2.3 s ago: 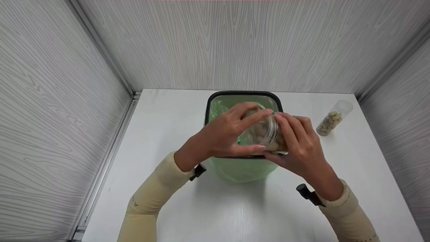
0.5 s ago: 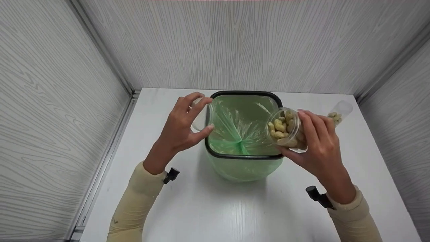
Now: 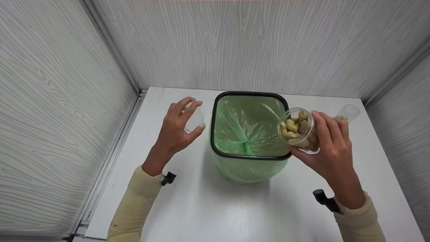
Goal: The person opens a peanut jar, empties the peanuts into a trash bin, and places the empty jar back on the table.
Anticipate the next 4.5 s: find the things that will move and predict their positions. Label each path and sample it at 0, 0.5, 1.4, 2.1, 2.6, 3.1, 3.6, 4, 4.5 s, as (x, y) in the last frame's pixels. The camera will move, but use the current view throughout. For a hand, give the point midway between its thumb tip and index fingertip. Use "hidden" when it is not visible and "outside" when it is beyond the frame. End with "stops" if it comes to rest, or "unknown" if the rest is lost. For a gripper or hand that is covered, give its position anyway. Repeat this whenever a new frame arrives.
clear wide plastic jar: (302, 130) (306, 132) (312, 134) (317, 136) stops
clear round jar lid: (192, 118) (188, 127) (181, 145) (179, 152) (179, 154) (179, 155) (179, 156) hidden hidden
bunch of peanuts in shells: (298, 130) (302, 131) (310, 132) (314, 134) stops
left hand: (199, 110) (193, 120) (186, 138) (184, 146) stops
right hand: (299, 126) (303, 128) (311, 130) (315, 132) stops

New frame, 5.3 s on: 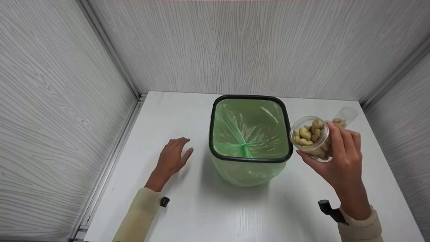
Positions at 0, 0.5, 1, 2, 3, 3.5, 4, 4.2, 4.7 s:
clear wide plastic jar: (313, 138) (313, 138) (314, 139) (313, 138) (310, 132) (308, 127) (303, 123) (301, 121) (297, 117)
bunch of peanuts in shells: (310, 136) (310, 136) (311, 137) (310, 135) (307, 130) (305, 126) (299, 121) (296, 120) (290, 117)
left hand: (188, 141) (192, 137) (195, 136) (203, 131) stops
right hand: (312, 134) (312, 134) (313, 135) (311, 134) (308, 128) (306, 123) (299, 118) (296, 117) (291, 116)

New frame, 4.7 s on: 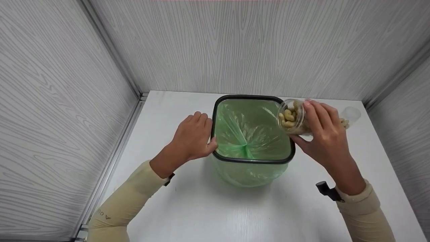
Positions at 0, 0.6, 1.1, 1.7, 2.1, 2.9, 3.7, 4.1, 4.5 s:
bunch of peanuts in shells: (292, 118) (290, 118) (289, 117) (291, 117) (283, 119) (257, 139) stops

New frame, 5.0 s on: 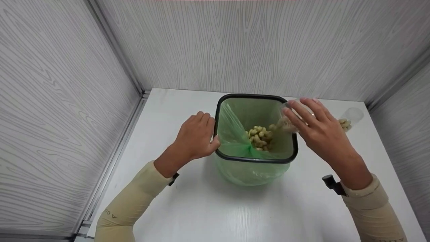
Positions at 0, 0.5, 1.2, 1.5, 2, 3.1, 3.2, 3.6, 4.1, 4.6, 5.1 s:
clear wide plastic jar: (296, 116) (297, 115) (294, 115) (292, 116) (296, 114) (298, 115) (299, 114) (308, 114) (313, 119) (318, 122) (317, 128)
right hand: (289, 115) (290, 114) (291, 113) (289, 114) (291, 113) (293, 114) (295, 113) (306, 112) (313, 117) (318, 119) (315, 127)

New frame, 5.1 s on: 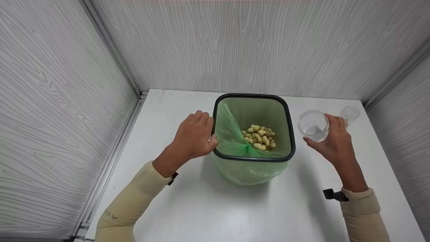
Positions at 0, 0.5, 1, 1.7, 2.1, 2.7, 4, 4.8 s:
clear wide plastic jar: (314, 126) (311, 134) (306, 141) (303, 146) stops
right hand: (312, 125) (308, 132) (303, 139) (301, 143) (301, 145) (301, 145) (324, 139) (338, 125)

